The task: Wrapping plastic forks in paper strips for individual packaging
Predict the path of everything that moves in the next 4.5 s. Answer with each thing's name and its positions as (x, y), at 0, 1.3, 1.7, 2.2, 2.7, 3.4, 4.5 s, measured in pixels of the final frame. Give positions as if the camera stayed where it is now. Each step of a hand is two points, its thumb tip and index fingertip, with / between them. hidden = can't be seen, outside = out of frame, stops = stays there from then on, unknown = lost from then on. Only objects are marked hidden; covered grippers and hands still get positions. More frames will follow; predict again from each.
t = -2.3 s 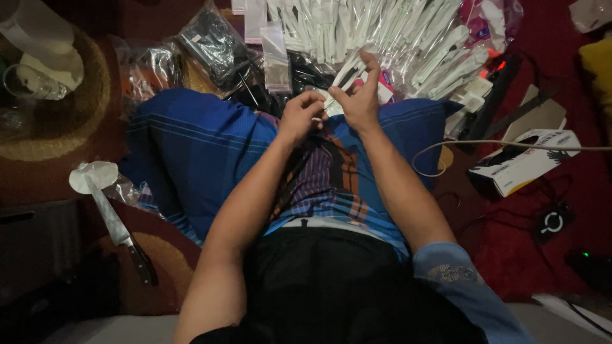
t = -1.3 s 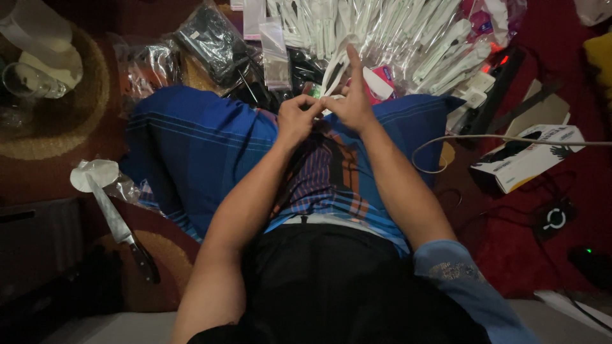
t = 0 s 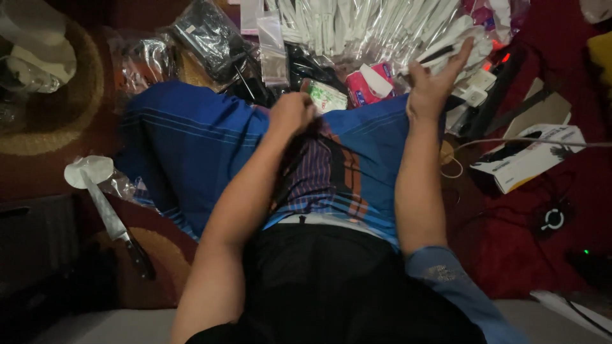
white spoon, black fork and napkin bundle: (442, 52) (401, 57) (398, 59) (372, 62) (367, 65) (358, 68) (354, 68)
clear plastic sleeve: hidden (274, 42) (275, 50) (281, 71) (233, 49) (297, 70) (311, 81)
left hand: (312, 108)/(311, 108) (281, 77)/(284, 74) (294, 62)/(271, 69) (269, 59)/(273, 63) (216, 41)/(216, 26) (285, 58)/(281, 59) (323, 107)/(321, 98)
right hand: (414, 63)/(473, 40) (379, 72)/(431, 33) (378, 74)/(427, 34) (351, 86)/(392, 34) (347, 88)/(386, 39) (339, 93)/(374, 40) (334, 90)/(379, 37)

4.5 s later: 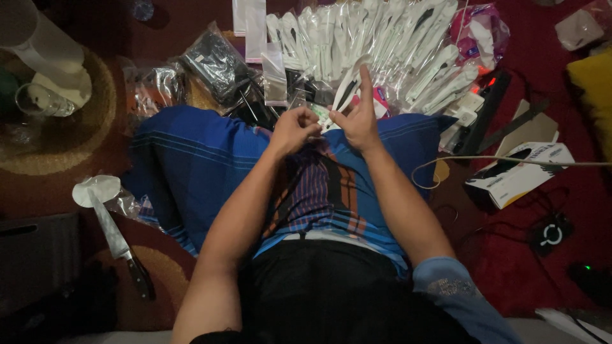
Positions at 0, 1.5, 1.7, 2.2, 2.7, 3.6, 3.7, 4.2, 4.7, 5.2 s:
white spoon, black fork and napkin bundle: (347, 92) (309, 127) (309, 126) (310, 127) (310, 126) (308, 128) (306, 131) (306, 133) (306, 129) (310, 128)
clear plastic sleeve: (308, 103) (283, 94) (284, 93) (290, 92) (295, 88) (291, 89) (292, 89) (293, 90) (295, 91) (300, 91)
left hand: (319, 127)/(317, 119) (286, 87)/(283, 88) (287, 88)/(283, 88) (289, 92)/(287, 91) (296, 99)/(294, 95) (274, 83)/(269, 79) (274, 83)/(270, 80) (285, 89)/(280, 84) (290, 94)/(285, 87) (300, 101)/(294, 90)
right hand: (329, 112)/(368, 65) (314, 154)/(305, 107) (313, 154)/(304, 109) (314, 154)/(305, 108) (314, 154)/(305, 107) (313, 154)/(301, 112) (313, 157)/(297, 117) (310, 157)/(296, 115) (312, 155)/(300, 110) (315, 157)/(306, 121)

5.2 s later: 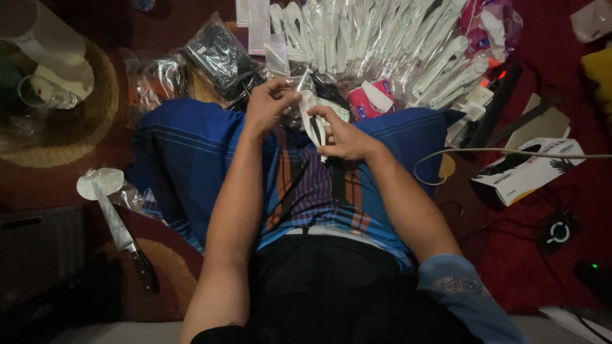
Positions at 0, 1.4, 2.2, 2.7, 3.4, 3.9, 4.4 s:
white spoon, black fork and napkin bundle: (314, 123) (314, 110) (316, 104) (312, 99) (273, 81) stops
clear plastic sleeve: (304, 85) (309, 90) (312, 88) (308, 84) (260, 64) (264, 65) (266, 65)
left hand: (304, 95)/(298, 84) (315, 105)/(305, 109) (327, 114)/(319, 106) (319, 111)/(316, 99) (280, 80)/(274, 83) stops
right hand: (318, 152)/(310, 116) (318, 135)/(326, 95) (317, 134)/(331, 88) (318, 134)/(329, 89) (352, 115)/(349, 113) (342, 113)/(342, 113) (345, 118)/(342, 118)

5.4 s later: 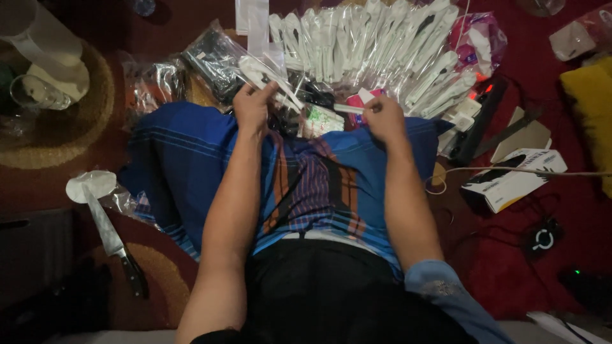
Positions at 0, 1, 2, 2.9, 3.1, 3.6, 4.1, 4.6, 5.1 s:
white spoon, black fork and napkin bundle: (269, 81) (271, 81) (272, 80) (291, 87) stops
clear plastic sleeve: (260, 72) (264, 73) (265, 73) (285, 82) stops
paper-wrapped toothpick: (353, 110) (316, 110) (314, 107) (308, 93) (307, 93) (305, 93) (306, 91) (303, 90) (299, 86)
left hand: (275, 83)/(267, 83) (283, 82)/(272, 82) (288, 86)/(277, 86) (315, 98)/(302, 91) (313, 98)/(301, 91) (309, 98)/(298, 92) (313, 99)/(302, 93) (311, 99)/(299, 93) (313, 102)/(302, 98)
right hand: (366, 113)/(365, 108) (329, 114)/(333, 112) (327, 113)/(330, 112) (320, 111)/(326, 108) (318, 110)/(323, 109) (318, 114)/(319, 109) (320, 110)/(322, 105) (319, 113)/(323, 107) (316, 110)/(324, 94)

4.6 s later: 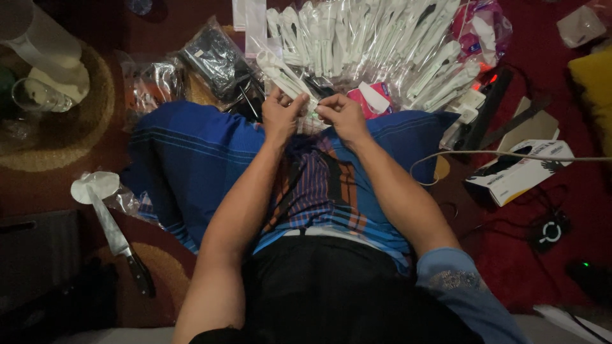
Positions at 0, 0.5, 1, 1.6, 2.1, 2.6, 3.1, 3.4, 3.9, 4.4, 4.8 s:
white spoon, black fork and napkin bundle: (285, 79) (286, 80) (288, 79) (288, 78) (289, 77) (286, 81) (300, 82) (302, 82) (299, 81) (303, 83) (304, 84)
clear plastic sleeve: (282, 76) (284, 77) (286, 77) (287, 77) (288, 76) (286, 81) (299, 82) (301, 82) (297, 81) (302, 83) (303, 84)
left hand: (308, 94)/(296, 88) (311, 97)/(300, 94) (320, 101)/(308, 96) (319, 103)/(307, 97) (318, 100)/(304, 99) (308, 94)/(301, 98) (317, 105)/(309, 106) (314, 105)/(304, 108) (312, 100)/(305, 101) stops
right hand: (317, 108)/(321, 102) (314, 105)/(322, 89) (314, 107)/(316, 93) (316, 106)/(317, 96) (317, 106)/(319, 97) (319, 103)/(322, 92) (320, 104)/(322, 97) stops

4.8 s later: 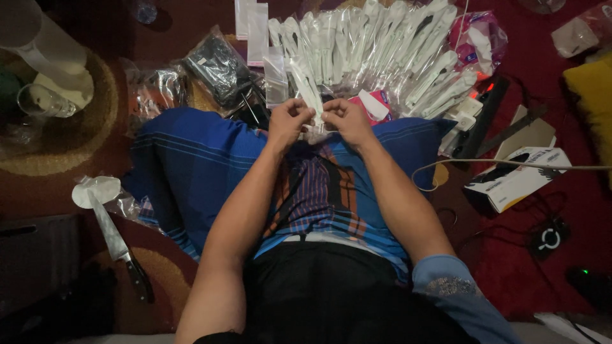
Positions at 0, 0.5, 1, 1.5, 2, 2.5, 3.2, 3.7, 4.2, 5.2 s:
white spoon, black fork and napkin bundle: (306, 92) (301, 92) (300, 93) (303, 94) (305, 96) (304, 94) (299, 93) (304, 94) (458, 72) (446, 70)
clear plastic sleeve: (305, 92) (301, 92) (300, 93) (303, 94) (305, 96) (304, 94) (299, 93) (304, 94) (458, 72) (446, 70)
left hand: (315, 111)/(309, 108) (314, 106)/(306, 106) (312, 107)/(304, 105) (318, 112)/(305, 110) (320, 114)/(311, 104) (319, 113)/(308, 103) (317, 111)/(306, 101) (323, 109)/(311, 103) (339, 153)/(333, 152) (340, 158)/(330, 157)
right hand: (322, 114)/(323, 106) (318, 119)/(319, 109) (318, 121)/(319, 113) (318, 119)/(319, 109) (318, 122)/(319, 112) (316, 125)/(318, 115) (317, 125)/(320, 115) (322, 125)/(327, 112) (433, 79)/(445, 73) (418, 89)/(422, 84)

